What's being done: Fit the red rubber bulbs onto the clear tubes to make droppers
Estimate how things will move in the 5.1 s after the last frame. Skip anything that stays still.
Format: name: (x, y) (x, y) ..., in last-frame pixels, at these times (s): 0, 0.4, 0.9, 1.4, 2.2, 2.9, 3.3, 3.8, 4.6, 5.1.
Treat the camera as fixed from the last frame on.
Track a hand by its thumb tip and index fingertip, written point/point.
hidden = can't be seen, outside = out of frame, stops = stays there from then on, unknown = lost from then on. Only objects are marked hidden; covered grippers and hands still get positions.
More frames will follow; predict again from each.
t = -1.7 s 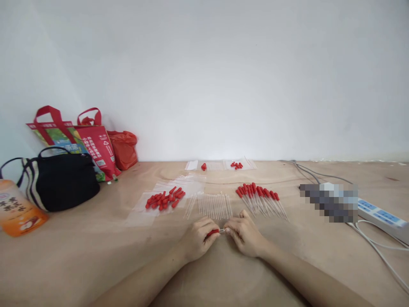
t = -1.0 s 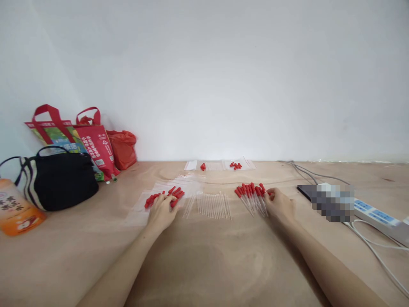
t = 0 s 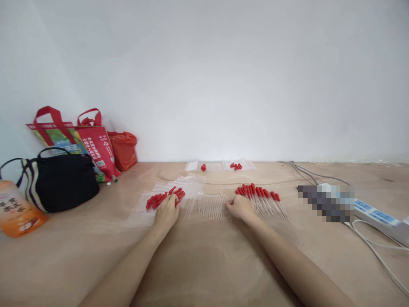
red rubber bulb: hidden hidden (206, 213) (212, 220) (215, 230) (214, 225) (257, 182) (265, 194) hidden hidden
clear tube: hidden (230, 202) (232, 213) (225, 223) (225, 229) (222, 226) (262, 192) hidden hidden hidden
left hand: (177, 203)/(178, 204) (177, 205)/(177, 205) (205, 214)/(210, 213) (216, 221)/(218, 222) (219, 232)/(221, 234) (216, 228)/(219, 230) (186, 206)/(187, 200) (173, 205)/(171, 204) (174, 200)/(173, 197) (171, 197)/(171, 199)
right hand: (227, 203)/(232, 209) (231, 200)/(233, 206) (236, 218)/(232, 217) (228, 226)/(226, 229) (229, 228)/(226, 234) (226, 228)/(224, 232) (261, 194)/(258, 192) (260, 195)/(261, 195) (229, 202)/(232, 207) (246, 212)/(247, 216)

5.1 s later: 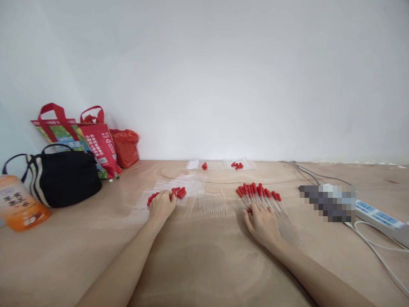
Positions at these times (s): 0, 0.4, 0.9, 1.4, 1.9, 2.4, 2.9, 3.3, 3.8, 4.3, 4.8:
red rubber bulb: (171, 196) (207, 219) (210, 220) (213, 217) (214, 224) (215, 230) (227, 200) (236, 189) stops
clear tube: hidden (241, 206) (228, 219) (226, 219) (224, 224) (224, 228) (234, 206) hidden hidden hidden hidden
left hand: (172, 195)/(171, 197) (200, 224)/(204, 222) (210, 219)/(209, 221) (214, 219)/(214, 219) (217, 224)/(219, 227) (219, 231)/(221, 233) (199, 206)/(201, 199) (174, 199)/(174, 199) (186, 214)/(186, 211) (184, 202)/(184, 197) (184, 195)/(185, 196)
right hand: (246, 211)/(247, 215) (245, 210)/(241, 209) (234, 221)/(230, 224) (232, 223)/(227, 224) (231, 224)/(225, 227) (230, 228)/(226, 233) (235, 209)/(231, 209) (239, 196)/(239, 197) (224, 201)/(228, 206) (232, 201)/(234, 207) (243, 206)/(245, 210)

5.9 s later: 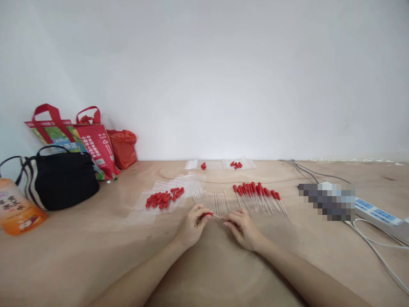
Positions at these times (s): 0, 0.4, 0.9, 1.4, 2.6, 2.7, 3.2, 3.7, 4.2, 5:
red rubber bulb: (208, 215) (209, 220) (210, 220) (211, 224) (277, 196) (276, 196) hidden hidden hidden hidden
red rubber bulb: hidden hidden hidden hidden hidden hidden hidden hidden (195, 195) (211, 217)
clear tube: hidden hidden hidden hidden hidden hidden hidden hidden (227, 194) (222, 219)
clear plastic bags with pile of red bulbs: (164, 199) (164, 199) (164, 199) (164, 199) (164, 199) (168, 198) (178, 201) stops
left hand: (210, 216)/(214, 216) (212, 220)/(215, 222) (212, 220)/(215, 222) (215, 226)/(217, 228) (169, 195)/(167, 191) (173, 197)/(172, 192) (188, 201)/(185, 193) (193, 200)/(191, 195) (197, 194)/(197, 196) (211, 218)/(216, 218)
right hand: (226, 223)/(221, 225) (231, 221)/(221, 219) (228, 222)/(224, 228) (229, 223)/(223, 227) (274, 199)/(274, 202) (274, 197)/(273, 199) (234, 201)/(234, 200) (225, 197)/(230, 197) (230, 196)/(232, 201) (230, 224)/(222, 221)

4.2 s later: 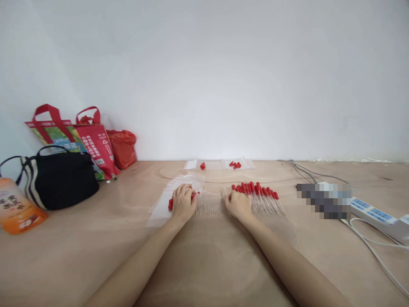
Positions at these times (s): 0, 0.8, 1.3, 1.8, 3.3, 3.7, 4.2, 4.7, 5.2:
red rubber bulb: (194, 194) (210, 216) (211, 223) (212, 225) hidden hidden hidden hidden hidden
clear tube: (226, 194) (221, 219) (221, 223) (221, 225) hidden hidden hidden hidden hidden
red rubber bulb: hidden hidden hidden hidden hidden hidden (184, 198) (208, 210) (209, 212)
clear tube: hidden (225, 204) (225, 204) (225, 204) (225, 204) (225, 204) (227, 199) (225, 210) (221, 216)
left hand: (196, 194)/(196, 195) (210, 217)/(215, 217) (213, 223)/(216, 227) (215, 226)/(217, 231) (188, 204)/(188, 198) (188, 205)/(185, 202) (186, 198)/(185, 198) (208, 212)/(209, 209) (210, 214)/(213, 212)
right hand: (228, 196)/(231, 200) (228, 223)/(221, 220) (229, 224)/(219, 222) (228, 225)/(224, 229) (258, 194)/(260, 193) (228, 202)/(232, 204) (231, 203)/(234, 204) (234, 215)/(225, 210) (226, 220)/(218, 217)

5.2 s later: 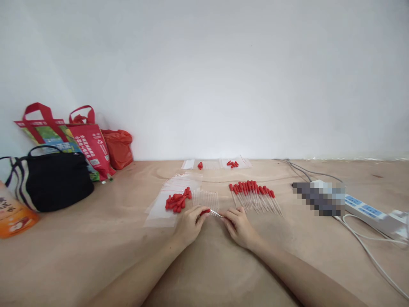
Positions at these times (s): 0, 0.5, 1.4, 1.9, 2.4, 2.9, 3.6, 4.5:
red rubber bulb: (206, 211) (209, 222) (209, 217) hidden hidden hidden hidden hidden
red rubber bulb: hidden hidden hidden hidden hidden (185, 199) (207, 213) (209, 222)
clear tube: hidden hidden hidden hidden hidden (216, 197) (218, 214) (218, 222)
left hand: (207, 213)/(210, 212) (211, 221)/(213, 225) (210, 218)/(212, 215) (185, 204)/(181, 202) (181, 199)/(180, 202) (188, 200)/(188, 201) (207, 215)/(212, 214) (211, 221)/(215, 224)
right hand: (223, 219)/(215, 216) (225, 221)/(216, 222) (223, 221)/(221, 224) (241, 193)/(241, 193) (220, 198)/(223, 203) (216, 199)/(218, 203) (224, 220)/(224, 222) (224, 223)/(221, 227)

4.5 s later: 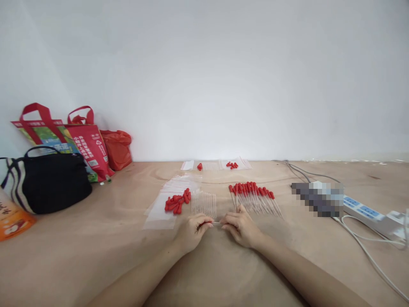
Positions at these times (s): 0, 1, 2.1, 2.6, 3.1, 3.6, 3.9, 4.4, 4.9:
red rubber bulb: hidden hidden hidden (174, 209) (206, 226) (207, 221) (208, 221) (208, 229) (210, 230)
clear tube: hidden hidden hidden (213, 201) (231, 208) (221, 219) (219, 223) (220, 230) (219, 230)
left hand: (211, 223)/(215, 225) (212, 224)/(216, 223) (184, 213)/(180, 204) (179, 207)/(176, 210) (201, 227)/(202, 228) (209, 222)/(211, 225) (209, 222)/(210, 225) (210, 230)/(212, 235) (214, 232)/(215, 234)
right hand: (224, 225)/(222, 229) (220, 223)/(218, 230) (218, 200)/(221, 203) (213, 202)/(216, 204) (231, 209)/(229, 210) (227, 226)/(220, 223) (224, 229)/(218, 228) (226, 230)/(218, 232) (223, 228)/(220, 236)

